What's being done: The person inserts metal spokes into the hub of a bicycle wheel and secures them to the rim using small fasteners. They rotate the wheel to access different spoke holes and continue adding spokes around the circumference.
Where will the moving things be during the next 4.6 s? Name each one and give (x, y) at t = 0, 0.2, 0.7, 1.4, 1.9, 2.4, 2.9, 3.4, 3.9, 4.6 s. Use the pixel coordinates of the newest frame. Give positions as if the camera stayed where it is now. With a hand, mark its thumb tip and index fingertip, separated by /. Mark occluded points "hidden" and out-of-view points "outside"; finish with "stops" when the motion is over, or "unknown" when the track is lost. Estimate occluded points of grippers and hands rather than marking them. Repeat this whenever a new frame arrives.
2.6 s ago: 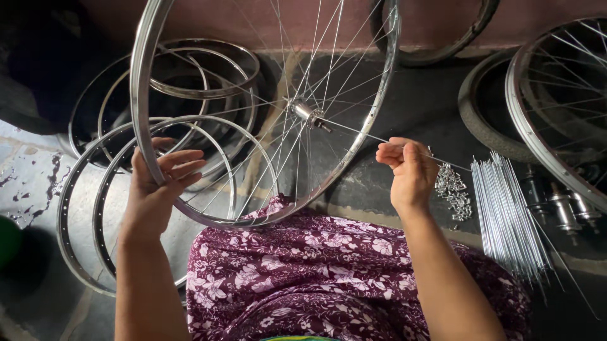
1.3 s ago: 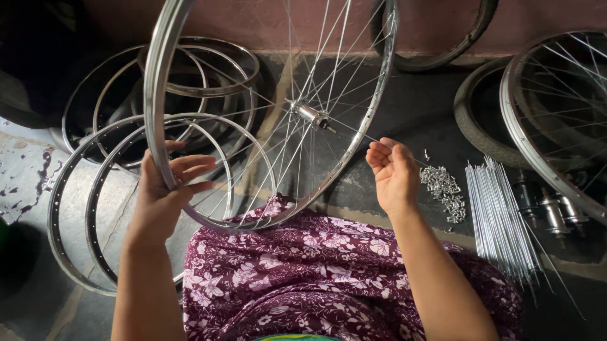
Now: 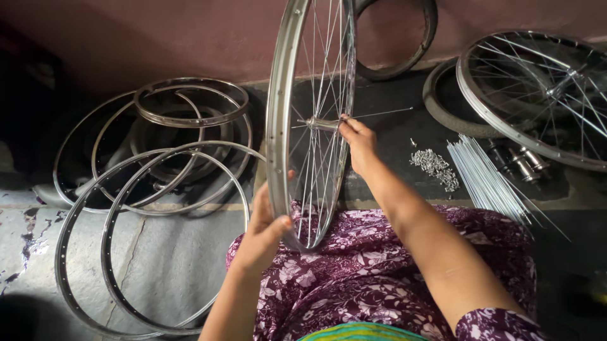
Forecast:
spoked bicycle wheel with silver rim: (318, 121) (315, 125) (320, 129) (311, 129) (310, 127) (306, 129) (302, 130) (304, 129) (308, 127) (310, 126)
thin metal spoke: (365, 116) (361, 119) (341, 127) (269, 138) (283, 138) (290, 141) (293, 136) (292, 167) (291, 169) (303, 157)
left hand: (291, 216)/(278, 177) (279, 159)/(287, 154) (282, 131)/(291, 132) (237, 142)/(233, 144) (284, 133)/(256, 135) (282, 123)/(265, 122) (279, 131)/(289, 114) (262, 206)/(266, 202) (270, 201)/(268, 203) (292, 197)/(269, 153)
right hand: (343, 124)/(340, 116) (345, 123)/(339, 118) (348, 127)/(343, 120) (343, 129)/(338, 123) (338, 130)/(334, 124) (337, 129)/(333, 124) (335, 130)/(331, 124) (338, 130)/(334, 124) (298, 181)/(293, 169) (326, 149)/(318, 138)

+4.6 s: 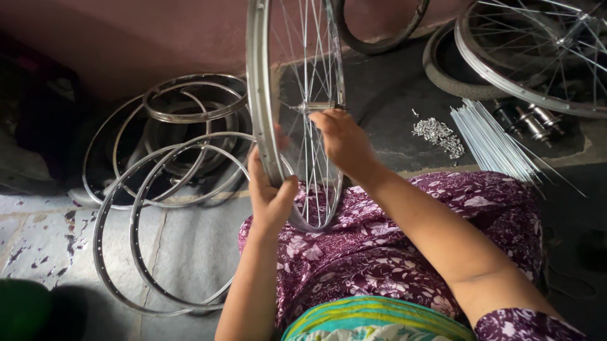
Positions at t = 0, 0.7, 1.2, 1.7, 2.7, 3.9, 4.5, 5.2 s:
spoked bicycle wheel with silver rim: (305, 106) (306, 106) (298, 102) (301, 103) (333, 101) (346, 102) (345, 104) (341, 105)
small metal spoke nipple: hidden hidden hidden hidden hidden hidden (410, 166) (394, 164)
left hand: (293, 177)/(268, 136) (287, 170)/(290, 130) (281, 186)/(279, 167) (292, 197)/(294, 166) (382, 151)/(376, 121) (382, 149)/(387, 147) (386, 161)/(390, 162) (389, 167)/(393, 165)
right hand: (325, 128)/(316, 118) (351, 131)/(348, 113) (464, 172)/(466, 166) (464, 168)/(464, 165) (451, 253)/(440, 246) (388, 240)/(389, 238) (419, 169)/(415, 158) (395, 167)/(396, 162)

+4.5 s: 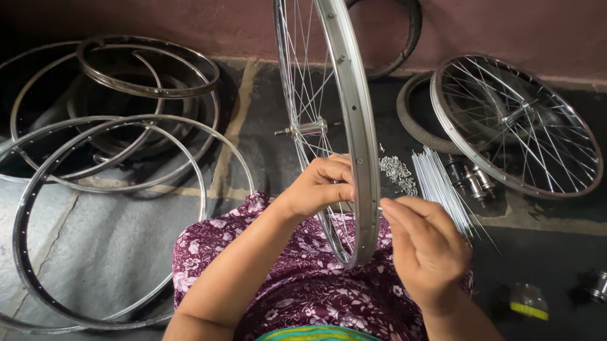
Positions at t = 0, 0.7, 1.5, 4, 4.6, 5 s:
spoked bicycle wheel with silver rim: (327, 128) (324, 128) (327, 128) (312, 133) (288, 133) (284, 131)
small metal spoke nipple: (380, 207) (367, 204) (371, 207) hidden hidden hidden
left hand: (357, 197)/(359, 198) (358, 203)/(361, 201) (363, 205)/(366, 204) (332, 217)/(343, 215) (327, 218)/(328, 219) (326, 221)/(328, 230)
right hand: (387, 212)/(389, 201) (367, 206)/(372, 203) (374, 210)/(378, 205) (349, 280)/(377, 294) (311, 287)/(317, 297) (306, 290)/(312, 294)

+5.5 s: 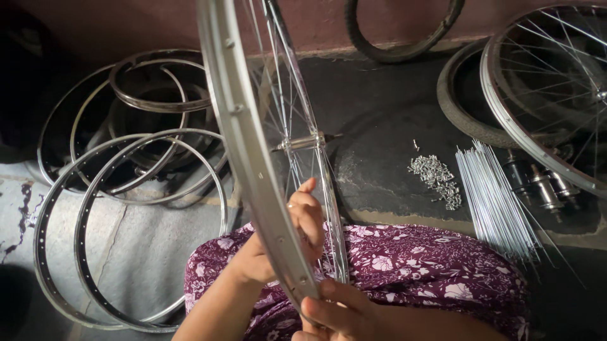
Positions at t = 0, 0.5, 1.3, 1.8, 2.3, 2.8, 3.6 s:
spoked bicycle wheel with silver rim: (280, 145) (263, 129) (258, 111) (270, 106) (292, 97) (300, 100) (301, 104)
thin metal spoke: hidden hidden hidden hidden (302, 165) (304, 79) (316, 76)
left hand: (296, 262)/(312, 255) (249, 251)/(222, 198) (174, 226)/(159, 184) (174, 202)/(160, 158) (197, 170)/(193, 129) (218, 192)/(219, 153) (227, 200)/(224, 165)
right hand: (294, 325)/(301, 307) (266, 312)/(258, 265) (439, 155)/(446, 138) (332, 184)/(322, 167) (299, 181)/(292, 176) (311, 96)/(295, 62) (320, 73)/(317, 63)

